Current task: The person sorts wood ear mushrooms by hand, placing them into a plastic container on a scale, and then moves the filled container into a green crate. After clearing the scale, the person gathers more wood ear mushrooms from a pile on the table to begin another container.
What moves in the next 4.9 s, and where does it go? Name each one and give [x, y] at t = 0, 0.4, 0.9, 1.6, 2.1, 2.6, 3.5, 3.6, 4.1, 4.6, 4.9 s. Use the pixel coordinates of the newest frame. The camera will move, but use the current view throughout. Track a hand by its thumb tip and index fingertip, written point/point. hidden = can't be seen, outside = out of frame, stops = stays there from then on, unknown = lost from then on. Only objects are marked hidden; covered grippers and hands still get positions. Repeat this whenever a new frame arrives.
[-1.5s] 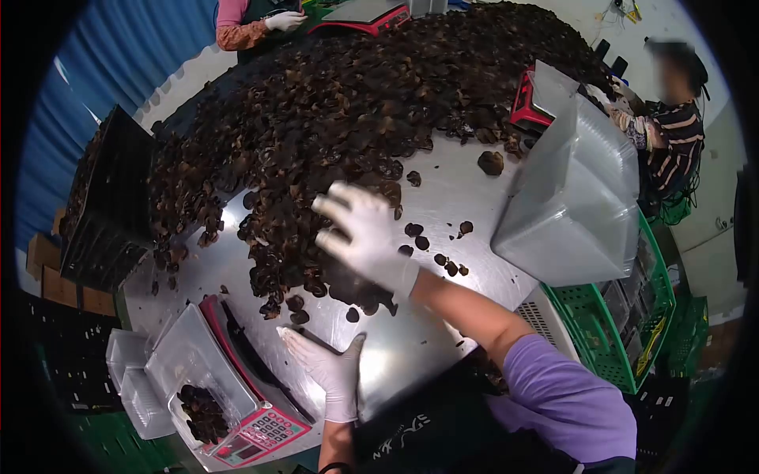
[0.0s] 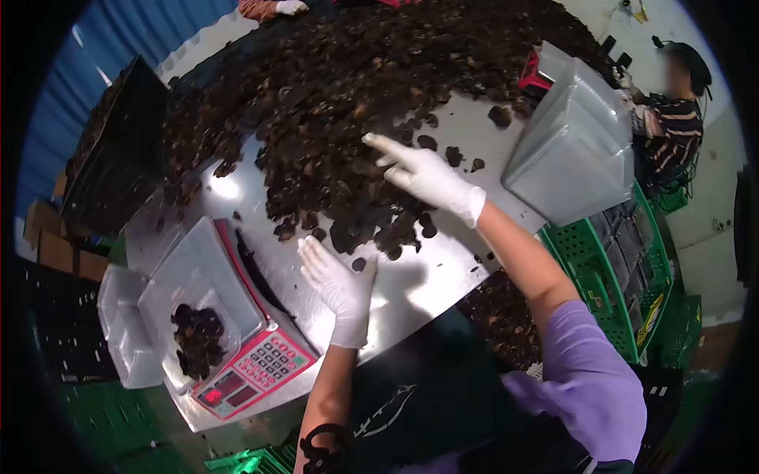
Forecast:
handful of wood ear mushrooms: hidden hidden hidden [342, 252] [318, 252] [314, 237] [316, 256] [315, 258] [343, 244] [274, 307] [176, 332]
left hand: [372, 261]/[307, 240] [367, 258]/[308, 239] [368, 262]/[311, 237] [347, 244]/[340, 243] [304, 230]/[317, 233] [316, 220]/[317, 231] [286, 240]/[304, 237] [306, 237]/[309, 234] [355, 243]/[342, 238] [286, 300]/[271, 296] [180, 331]/[164, 327]
right hand: [388, 172]/[369, 141] [413, 174]/[404, 166] [420, 251]/[420, 232] [431, 198]/[425, 192] [472, 249]/[461, 239] [377, 208]/[384, 193] [466, 242]/[463, 224] [439, 236]/[435, 213] [463, 208]/[464, 209] [491, 226]/[492, 213] [419, 188]/[422, 183]

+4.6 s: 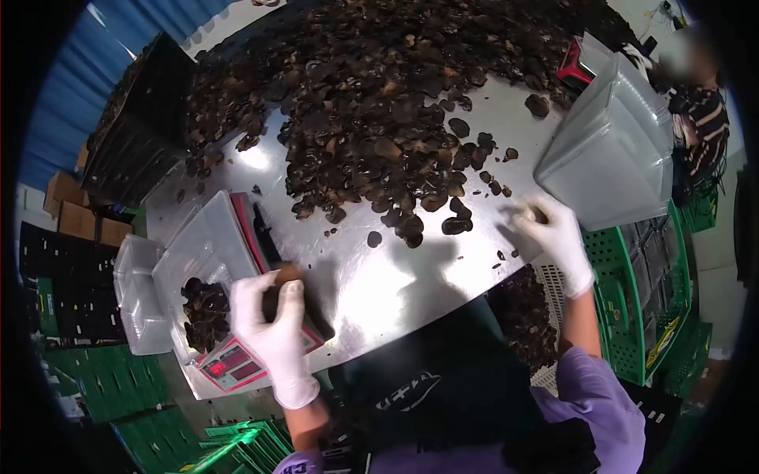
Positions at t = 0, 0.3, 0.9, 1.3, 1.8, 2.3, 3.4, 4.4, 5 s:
handful of wood ear mushrooms: [279, 290] [185, 305] hidden hidden hidden hidden hidden hidden hidden
clump of wood ear mushrooms: hidden [448, 175] [224, 282] [179, 320] hidden hidden hidden hidden hidden
handful of wood ear mushrooms: hidden hidden hidden hidden hidden [360, 241] [372, 254] [379, 241] [170, 328]
handful of wood ear mushrooms: hidden hidden hidden hidden hidden [503, 203] [471, 187] [473, 211] [354, 219]
left hand: [292, 284]/[277, 280] [189, 305]/[173, 299] [172, 343]/[157, 336] [192, 333]/[175, 324] [304, 337]/[300, 320] [359, 245]/[364, 230] [364, 253]/[373, 236] [386, 242]/[380, 238] [171, 323]/[160, 311]
right hand: [519, 224]/[520, 210] [446, 174]/[450, 170] [223, 259]/[227, 262] [183, 322]/[177, 306] [414, 237]/[412, 207] [507, 211]/[505, 195] [464, 173]/[454, 163] [476, 197]/[452, 172] [355, 185]/[329, 192]

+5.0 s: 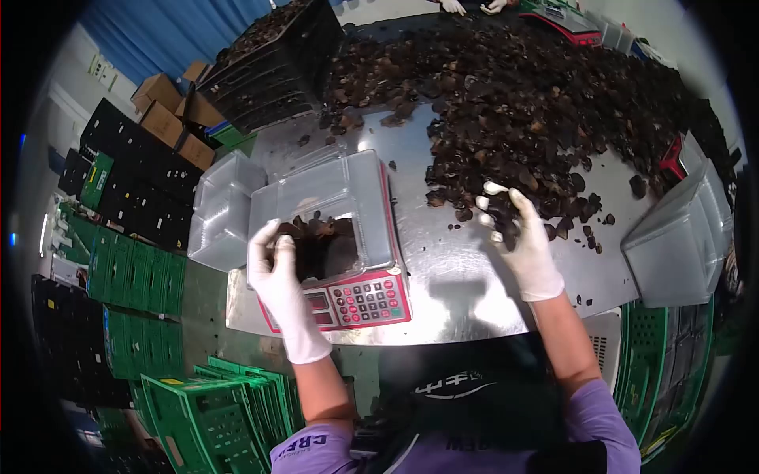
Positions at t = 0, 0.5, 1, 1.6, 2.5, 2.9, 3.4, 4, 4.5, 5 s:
handful of wood ear mushrooms: [504, 218] [310, 237] hidden hidden hidden hidden hidden hidden hidden hidden
handful of wood ear mushrooms: hidden hidden hidden hidden hidden hidden [510, 183] [448, 191] [302, 239] hidden
left hand: [285, 240]/[278, 223] [297, 247]/[278, 229] [258, 253]/[247, 237] [287, 263]/[272, 243] [242, 275]/[233, 261] [250, 280]/[244, 263] [255, 290]/[252, 274] [253, 285]/[249, 269] [255, 249]/[242, 230] [256, 223]/[244, 208]
right hand: [516, 192]/[491, 189] [302, 211]/[302, 210] [354, 173]/[332, 171] [323, 279]/[314, 249] [455, 236]/[448, 221] [528, 215]/[528, 205] [506, 198]/[510, 165] [450, 192]/[451, 170] [312, 259]/[292, 221] [372, 237]/[365, 204]

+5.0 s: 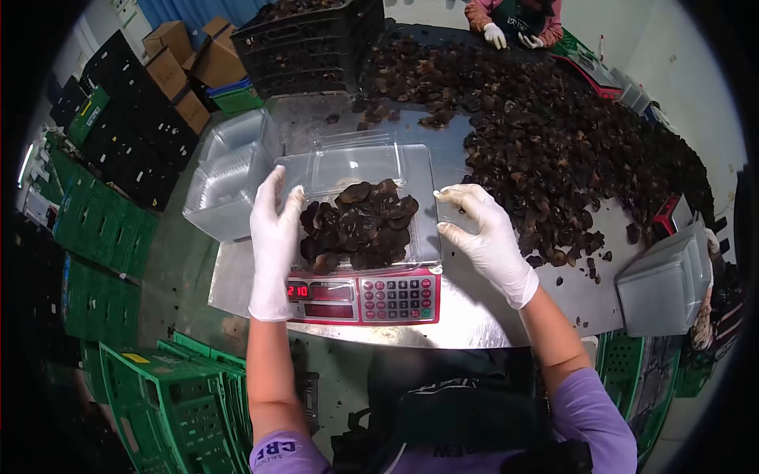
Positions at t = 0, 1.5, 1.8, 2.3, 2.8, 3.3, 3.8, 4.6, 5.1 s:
clear plastic clamshell container: [359, 213] [369, 244] [374, 252] [161, 343] [164, 415] [162, 428] [162, 428] hidden hidden
clear plastic clamshell container: hidden hidden hidden hidden hidden hidden hidden [231, 186] [361, 218]
left hand: [296, 191]/[280, 171] [334, 303]/[301, 260] [339, 321]/[306, 271] [169, 410]/[153, 390] [156, 449]/[159, 447] [170, 457]/[165, 452] [107, 388]/[100, 378] [208, 202]/[203, 187] [355, 256]/[358, 231]
right hand: [440, 232]/[439, 197] [440, 272]/[435, 248] [450, 275]/[445, 253] [389, 309]/[380, 275] [372, 301]/[367, 294] [396, 292]/[392, 289] [399, 287]/[388, 283] [530, 303]/[526, 291] [495, 238]/[492, 231]

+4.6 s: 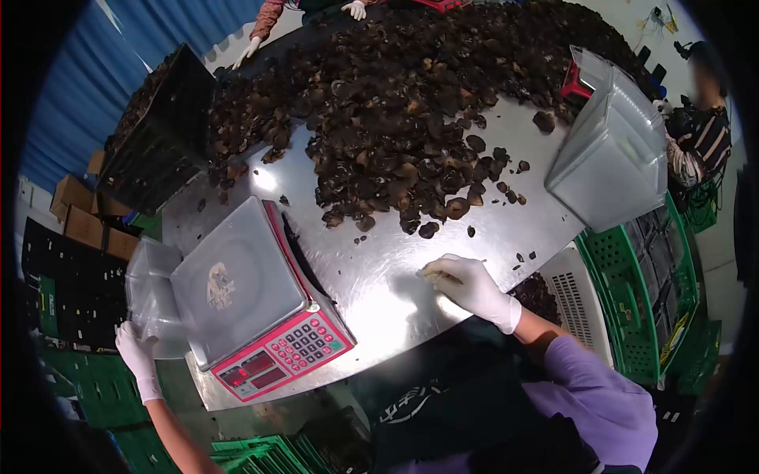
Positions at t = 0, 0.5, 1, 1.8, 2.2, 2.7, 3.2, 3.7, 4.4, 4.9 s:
clear plastic clamshell container: [157, 318] [226, 303] [230, 309] stops
left hand: [149, 340]/[138, 333] [238, 337]/[220, 321] [398, 272]/[355, 250] [491, 279]/[492, 256] [405, 242]/[398, 240] [431, 236]/[420, 224] [484, 276]/[479, 259] [409, 262]/[404, 252] [447, 231]/[444, 224] [507, 248]/[482, 219]
right hand: [435, 282]/[423, 273] [374, 231]/[367, 226] [377, 231]/[363, 221] [528, 209]/[520, 201] [447, 236]/[450, 215] [470, 204]/[471, 203] [547, 199]/[532, 194] [483, 224]/[484, 221] [478, 200]/[480, 185] [561, 214]/[559, 217]

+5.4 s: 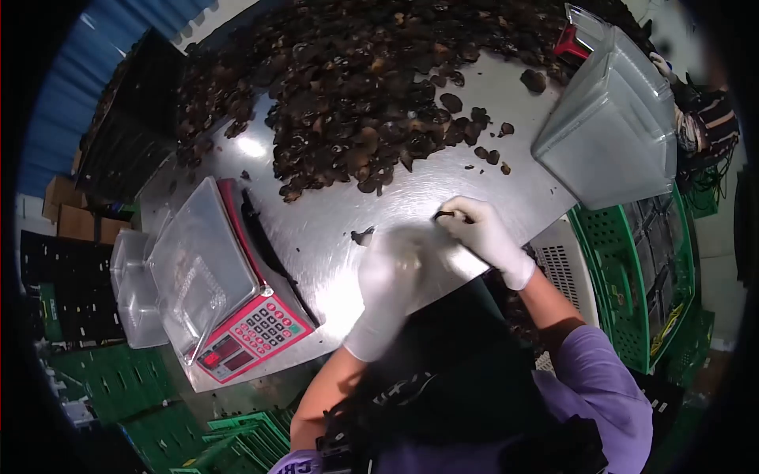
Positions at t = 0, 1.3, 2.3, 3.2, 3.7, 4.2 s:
left hand: [420, 253]/[421, 238] [361, 222]/[370, 214] [366, 190]/[357, 179] [383, 189]/[376, 186] [484, 280]/[495, 264] [369, 172]/[363, 164]
right hand: [441, 223]/[441, 220] [426, 209]/[421, 189] [414, 197]/[411, 186] [444, 206]/[437, 184] [434, 149]/[426, 132] [431, 146]/[428, 134]

